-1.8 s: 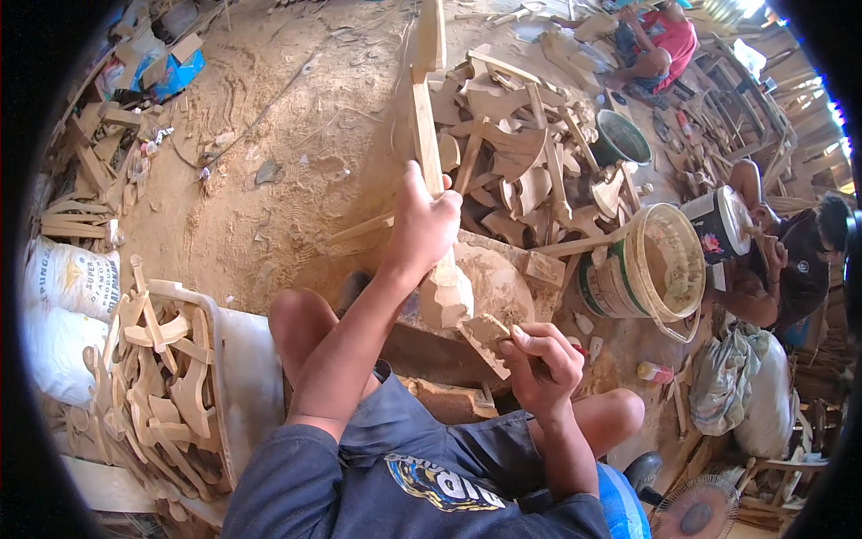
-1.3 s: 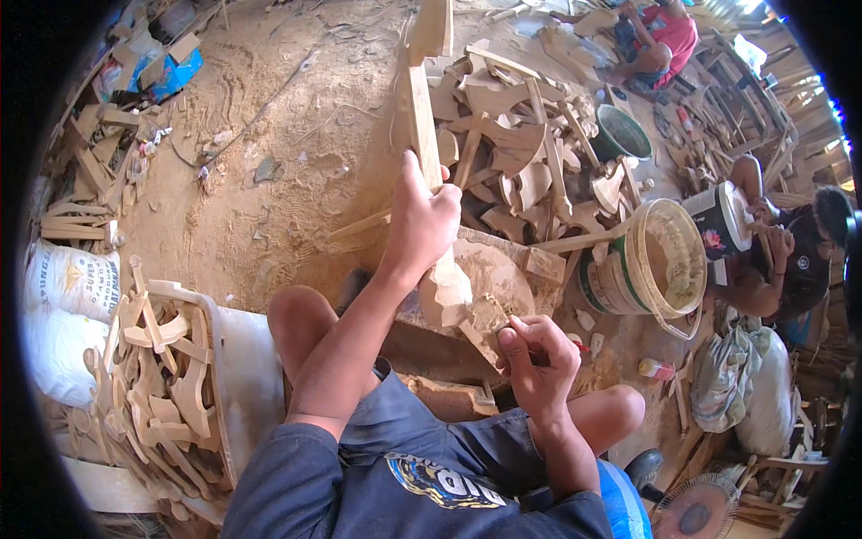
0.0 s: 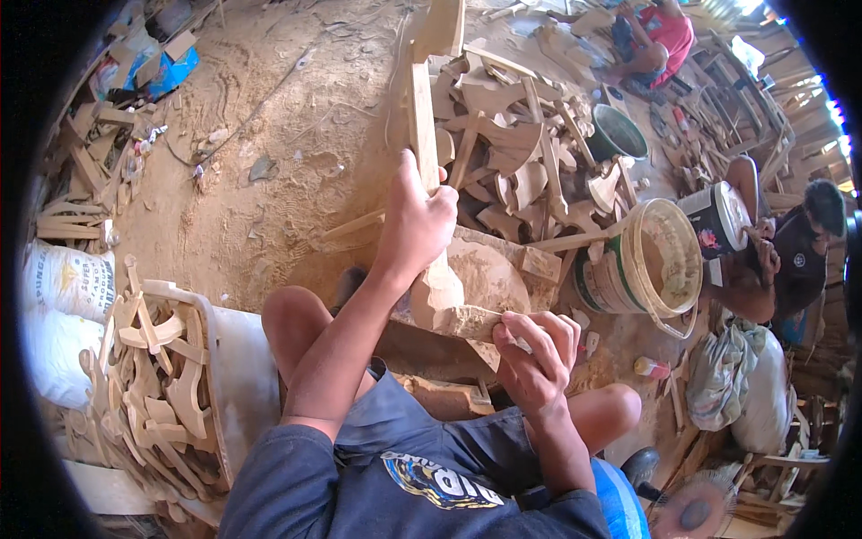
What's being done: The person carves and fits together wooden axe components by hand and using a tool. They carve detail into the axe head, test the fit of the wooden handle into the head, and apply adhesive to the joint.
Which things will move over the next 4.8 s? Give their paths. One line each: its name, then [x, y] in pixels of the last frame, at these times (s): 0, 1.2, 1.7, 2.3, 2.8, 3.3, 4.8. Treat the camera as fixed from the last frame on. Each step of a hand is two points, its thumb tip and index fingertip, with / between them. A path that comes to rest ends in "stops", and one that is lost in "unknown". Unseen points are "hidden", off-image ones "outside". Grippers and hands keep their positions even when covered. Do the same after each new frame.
wooden axe with faceted pommel: [424, 132] [423, 139] [425, 142] [403, 132] [394, 127] [387, 127] [321, 117]
flat wooden spatula with filler paste: [488, 326] [513, 330] [483, 335] [478, 327] [484, 330] [505, 330] [704, 272]
left hand: [442, 188]/[431, 174] [446, 189]/[436, 179] [449, 190]/[440, 179] [430, 176]/[418, 165] [424, 173]/[413, 166] [423, 168]/[413, 157] [360, 172]/[354, 158]
right hand: [501, 342]/[501, 337] [507, 334]/[517, 335] [482, 339]/[487, 343] [478, 332]/[478, 338] [486, 335]/[485, 339] [507, 338]/[507, 341] [735, 291]/[685, 296]

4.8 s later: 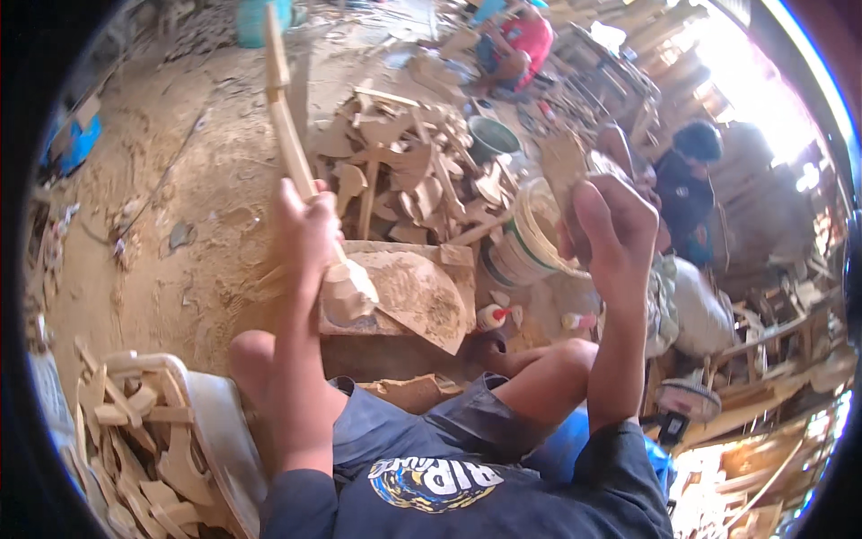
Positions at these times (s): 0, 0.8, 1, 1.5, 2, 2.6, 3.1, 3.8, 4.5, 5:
wooden axe with faceted pommel: [292, 154] [342, 167] [341, 184] [364, 167] [359, 173] [345, 172] [342, 173] [352, 176] [341, 180] [346, 175]
flat wooden spatula with filler paste: [568, 182] [490, 259] [457, 287] [425, 304] [432, 317] [427, 308] [447, 304] [420, 323] stops
left hand: [329, 195]/[319, 186] [365, 215]/[354, 209] [364, 222]/[356, 218] [384, 220]/[379, 214] [379, 219]/[372, 214] [370, 216]/[365, 209] [369, 212]/[362, 205] [373, 218]/[367, 211] [363, 213]/[352, 199] [366, 211]/[355, 188]
right hand: [584, 181]/[565, 199] [502, 261]/[500, 268] [467, 290]/[467, 282] [445, 313]/[426, 288] [456, 325]/[435, 301] [447, 324]/[426, 297] [452, 302]/[449, 313] [427, 317]/[437, 329] [432, 305]/[446, 329] [428, 309]/[444, 331]

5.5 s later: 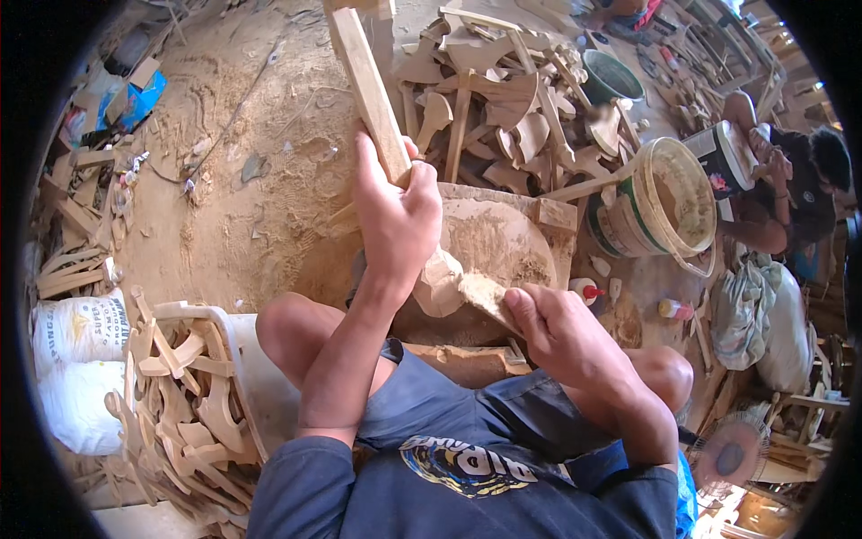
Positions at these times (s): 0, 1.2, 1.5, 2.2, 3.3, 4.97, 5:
wooden axe with faceted pommel: [380, 119] [348, 109] [346, 110] [387, 108] [326, 110] [342, 117] [342, 118]
flat wooden spatula with filler paste: [496, 302] [486, 313] [487, 305] [503, 295] [496, 283] [480, 304] [480, 303]
left hand: [417, 162]/[405, 142] [399, 157]/[385, 140] [396, 160]/[360, 124] [427, 159]/[412, 138] [383, 145]/[364, 137] [393, 144]/[373, 140] [395, 144]/[375, 140]
right hand: [512, 293]/[523, 321] [501, 317]/[522, 325] [496, 313]/[526, 321] [515, 291]/[540, 311] [518, 313]/[513, 283] [525, 335]/[485, 304] [523, 336]/[484, 302]

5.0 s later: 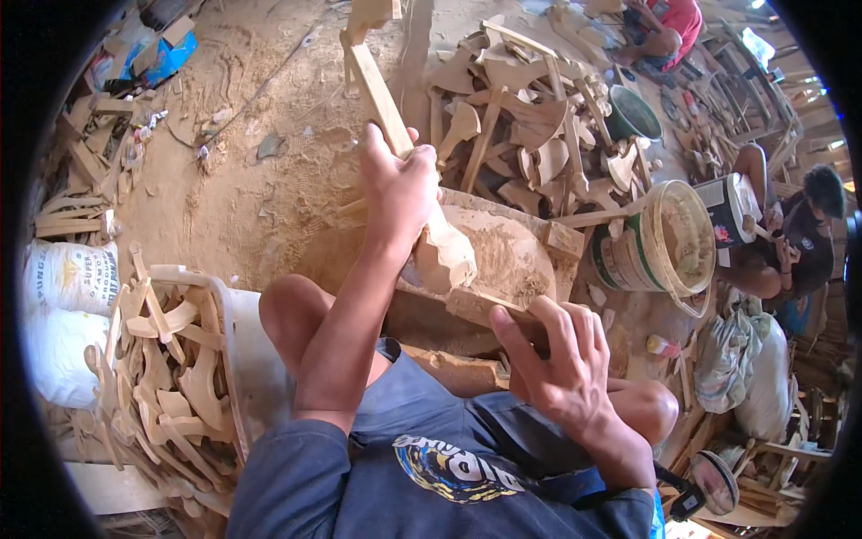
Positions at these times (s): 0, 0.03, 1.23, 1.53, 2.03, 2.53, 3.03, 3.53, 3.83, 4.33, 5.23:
wooden axe with faceted pommel: [384, 110] [384, 111] [383, 110] [383, 109] [386, 109] [384, 108] [392, 124] [391, 100] [420, 81] [443, 84] [453, 85]
flat wooden spatula with filler paste: [493, 313] [493, 311] [492, 297] [492, 303] [487, 311] [495, 309] [540, 283] [544, 282] [527, 277] [505, 283] [498, 300]
left hand: [429, 146]/[409, 138] [431, 147]/[411, 139] [422, 141]/[400, 128] [421, 139]/[399, 123] [423, 139]/[398, 120] [421, 140]/[401, 123] [432, 150]/[420, 147] [435, 144]/[425, 139] [456, 127]/[445, 130] [470, 129]/[464, 125] [478, 131]/[470, 120]
right hand: [529, 348]/[500, 313] [528, 348]/[499, 311] [507, 344]/[501, 296] [503, 347]/[502, 304] [503, 354]/[500, 310] [513, 347]/[508, 309] [547, 327]/[549, 285] [562, 320]/[557, 284] [539, 313]/[531, 285] [526, 332]/[510, 286] [526, 343]/[508, 305]

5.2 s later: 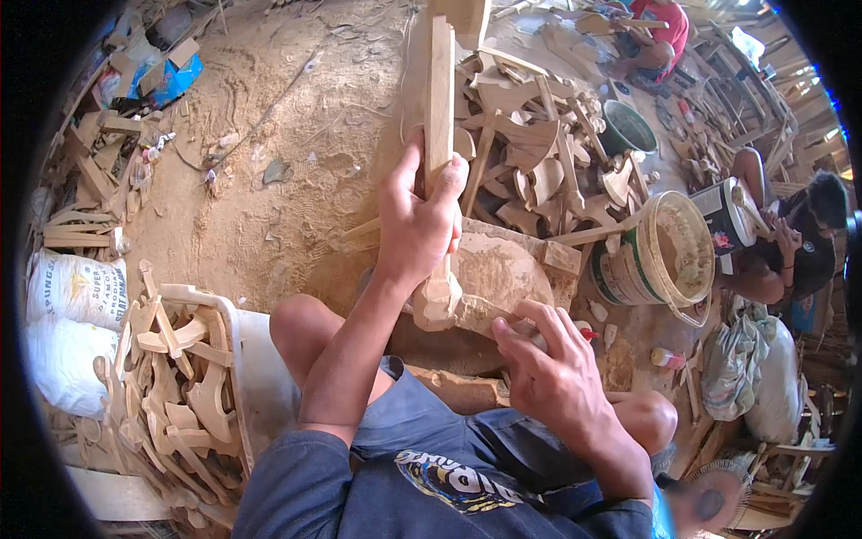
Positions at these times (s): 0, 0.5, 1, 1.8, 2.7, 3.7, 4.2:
wooden axe with faceted pommel: [440, 116] [450, 112] [450, 113] [453, 116] [455, 116] [461, 117] [454, 110]
flat wooden spatula with filler paste: [490, 318] [482, 305] [520, 295] [493, 323] [490, 323] [485, 315] [488, 309]
left hand: [464, 159]/[459, 149] [473, 164]/[469, 157] [471, 165]/[470, 160] [475, 165]/[474, 148] [477, 161]/[479, 156] [481, 167]/[481, 160] [475, 157]/[476, 153]
right hand: [519, 359]/[499, 322] [491, 352]/[484, 314] [525, 327]/[527, 292] [515, 354]/[496, 328] [498, 327]/[492, 329] [514, 360]/[498, 325] [517, 352]/[505, 320]

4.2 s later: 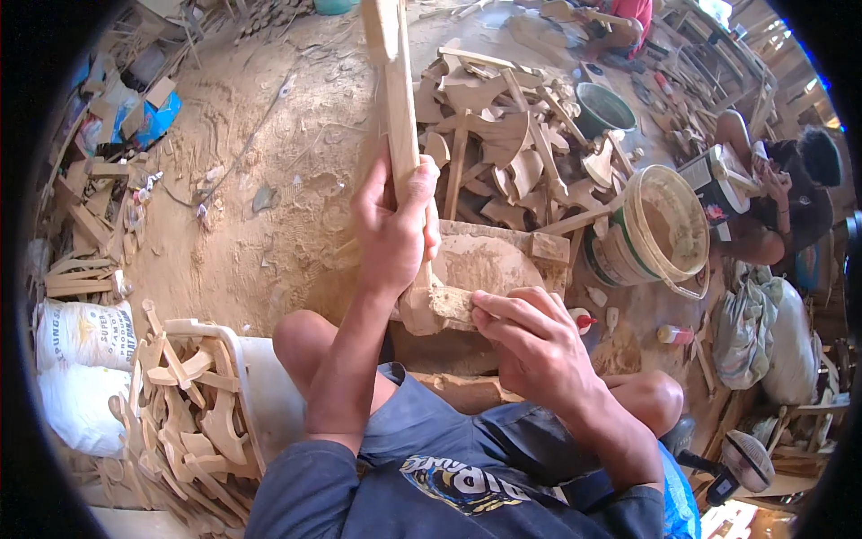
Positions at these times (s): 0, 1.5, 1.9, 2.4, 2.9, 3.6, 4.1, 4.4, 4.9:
wooden axe with faceted pommel: [403, 121] [371, 117] [372, 116] [354, 159] [350, 141] [367, 146] [369, 151] [375, 144] [379, 138]
flat wooden spatula with filler paste: [466, 309] [468, 311] [556, 258] [631, 231] [626, 233] [481, 309] [497, 308] [475, 318] [491, 315]
left hand: [429, 163]/[432, 159] [402, 150]/[402, 145] [389, 148]/[401, 143] [375, 175]/[371, 181] [392, 192]/[388, 189] [409, 215]/[408, 206] [414, 224]/[409, 211] [428, 224]/[417, 215] [434, 218]/[419, 213]
right hand: [502, 348]/[483, 318] [503, 354]/[487, 325] [572, 289]/[574, 288] [636, 264]/[641, 258] [632, 267]/[636, 260] [513, 330]/[500, 326] [533, 332]/[512, 322] [515, 345]/[495, 331] [517, 344]/[500, 328]

